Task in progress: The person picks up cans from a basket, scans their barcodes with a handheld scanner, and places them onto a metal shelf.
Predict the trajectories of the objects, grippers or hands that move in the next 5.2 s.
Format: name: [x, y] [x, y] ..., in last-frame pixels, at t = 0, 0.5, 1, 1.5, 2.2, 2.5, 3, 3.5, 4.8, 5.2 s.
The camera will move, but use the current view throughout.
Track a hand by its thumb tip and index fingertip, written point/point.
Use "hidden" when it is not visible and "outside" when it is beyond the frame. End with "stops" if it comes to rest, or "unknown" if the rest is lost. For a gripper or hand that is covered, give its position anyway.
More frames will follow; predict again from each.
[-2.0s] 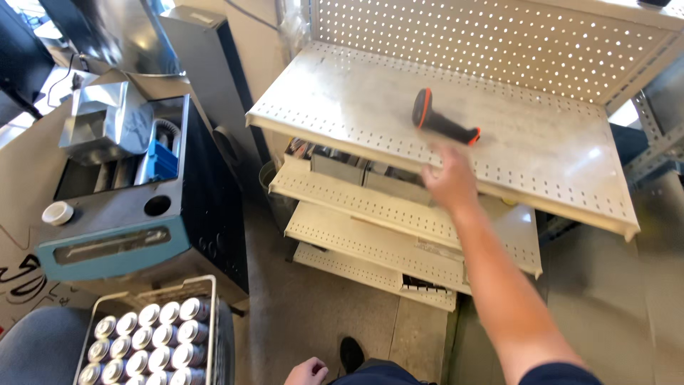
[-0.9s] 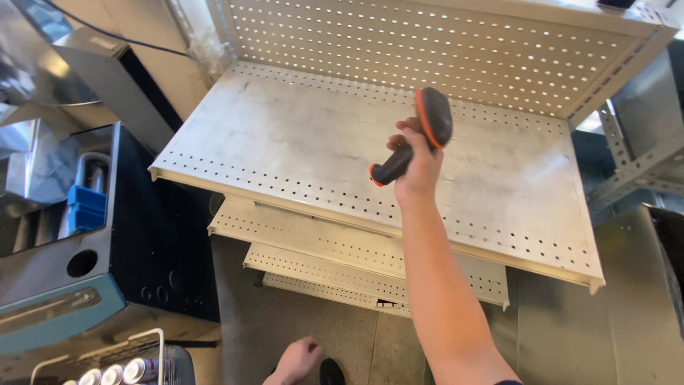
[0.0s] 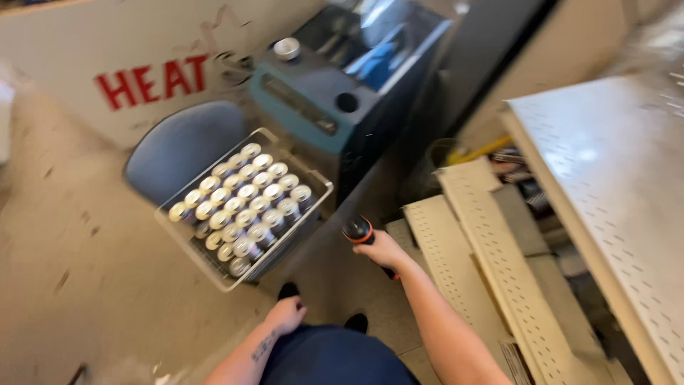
black and orange barcode scanner: [363, 235] [369, 294] [327, 296] [353, 305] [236, 188] [273, 201] [366, 231] [463, 265] hidden [444, 373]
small metal can with blue label: [178, 212] [178, 212] [180, 212] [183, 214] [203, 181] [243, 174] [309, 179] [407, 171] outside outside
left hand: [307, 309]/[302, 312] [212, 284]/[206, 285] [194, 224]/[171, 222] [197, 220]/[178, 217] [199, 168]/[210, 170] [241, 159]/[251, 165] [307, 164]/[317, 167] [408, 160]/[412, 159] outside [559, 118]/[573, 106]
right hand: [357, 249]/[359, 244] [376, 310]/[380, 310] [334, 315]/[339, 311] [360, 323]/[363, 319] [270, 206]/[260, 187] [311, 214]/[299, 200] [388, 240]/[391, 237] [464, 275]/[468, 269] unknown

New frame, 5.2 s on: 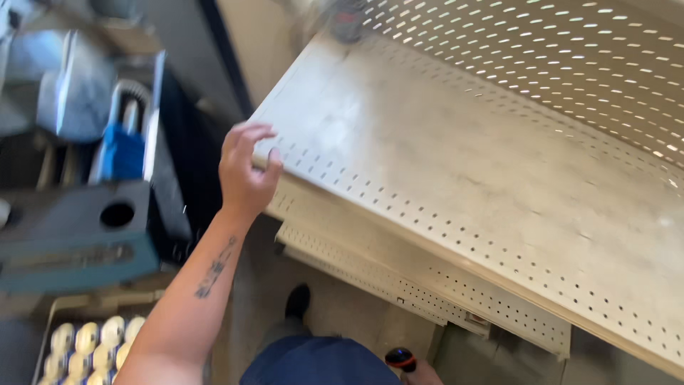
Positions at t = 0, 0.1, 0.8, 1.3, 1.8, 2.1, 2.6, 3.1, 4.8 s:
black and orange barcode scanner: [402, 360] [404, 359] [312, 373] outside outside [257, 381] outside outside hidden
small metal can with blue label: outside outside outside outside outside outside outside outside [379, 12]
left hand: [275, 150]/[275, 132] [227, 218]/[226, 208] outside outside outside outside outside outside [391, 17]/outside
right hand: [408, 378]/[407, 383] [410, 376]/[410, 380] outside/[320, 382] outside outside outside outside outside unknown

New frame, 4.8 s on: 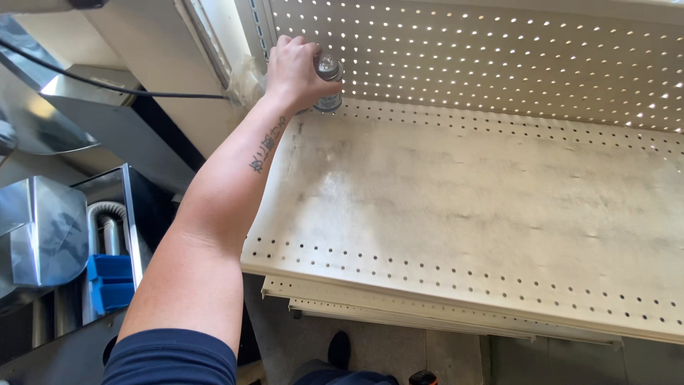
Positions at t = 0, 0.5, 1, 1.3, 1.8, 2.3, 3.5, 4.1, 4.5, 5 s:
black and orange barcode scanner: hidden hidden [450, 383] [430, 381] outside outside outside outside outside outside
small metal can with blue label: [327, 84] [322, 89] [313, 79] stops
small metal can with blue label: outside outside outside outside outside outside outside outside outside [344, 234]
left hand: [340, 86]/[320, 60] [326, 78]/[308, 49] [181, 328]/[168, 323] outside outside outside outside outside outside [351, 205]/[316, 172]

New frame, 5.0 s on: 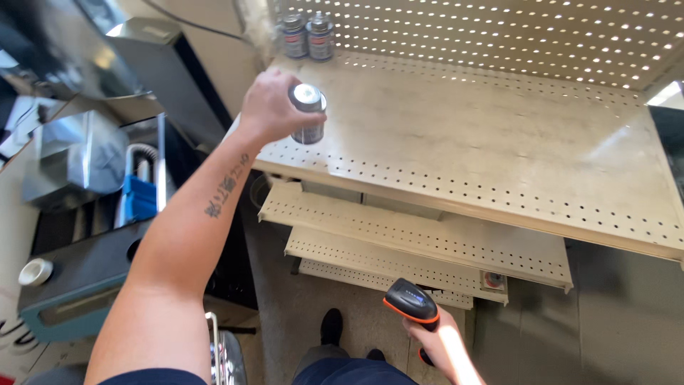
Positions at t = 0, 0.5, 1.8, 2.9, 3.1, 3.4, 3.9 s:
black and orange barcode scanner: [414, 307] [396, 275] [336, 305] outside outside outside [214, 295]
small metal can with blue label: [307, 113] [350, 43] hidden hidden hidden hidden [342, 41]
small metal can with blue label: hidden hidden hidden outside outside outside [128, 289]
left hand: [325, 117]/[301, 93] [356, 42]/[345, 11] [165, 298]/[152, 297] outside outside outside [102, 288]/[121, 276]
right hand: [406, 323]/[411, 325] [389, 288]/[391, 284] [341, 325]/[333, 306] outside outside outside [216, 314]/[215, 297]

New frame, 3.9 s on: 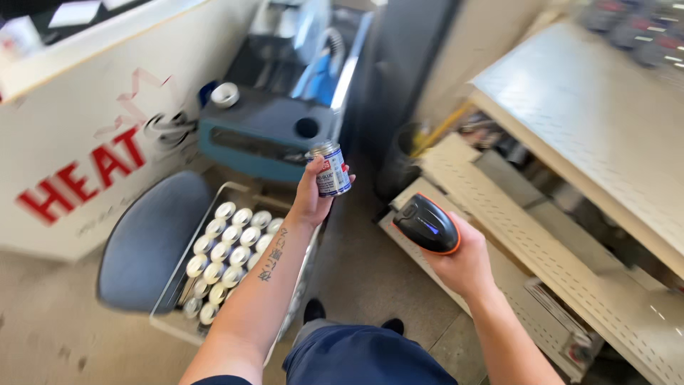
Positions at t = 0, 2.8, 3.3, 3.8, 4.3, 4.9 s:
black and orange barcode scanner: [430, 227] hidden [502, 271] [395, 276] [328, 285] [312, 256]
small metal can with blue label: [330, 169] outside stops
small metal can with blue label: [244, 303] [244, 303] [244, 303] [244, 303] [251, 297] [209, 280]
left hand: [322, 157]/[333, 154] outside [363, 212]/[361, 223] [261, 310]/[246, 306] [250, 304]/[241, 288] [219, 285]/[198, 278]

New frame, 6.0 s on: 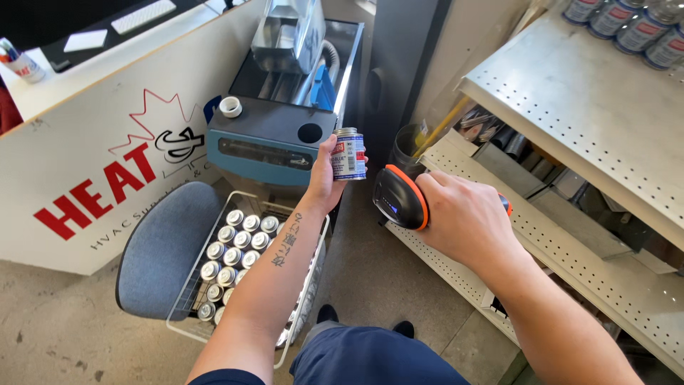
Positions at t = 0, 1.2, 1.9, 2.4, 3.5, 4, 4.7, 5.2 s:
black and orange barcode scanner: [406, 199] [520, 254] [500, 243] [522, 260] [461, 256] [345, 261] [314, 242] [359, 177]
small metal can with blue label: [347, 155] [554, 21] [571, 12] [557, 12] hidden hidden hidden hidden
small metal can with blue label: [269, 317] [269, 317] [269, 317] [269, 317] [269, 317] [269, 317] [240, 297] [270, 160]
left hand: [331, 134]/[350, 135] [574, 27]/outside [583, 16]/outside [570, 13]/outside [312, 288]/[299, 283] [272, 319]/[253, 312] [250, 303]/[228, 294] [246, 149]/[269, 149]
right hand: [429, 221]/[428, 200] [497, 257]/[506, 259] [479, 244]/[490, 239] [503, 259]/[510, 249] [453, 268]/[452, 275] [341, 274]/[345, 282] [308, 259]/[307, 256] [354, 194]/[360, 175]

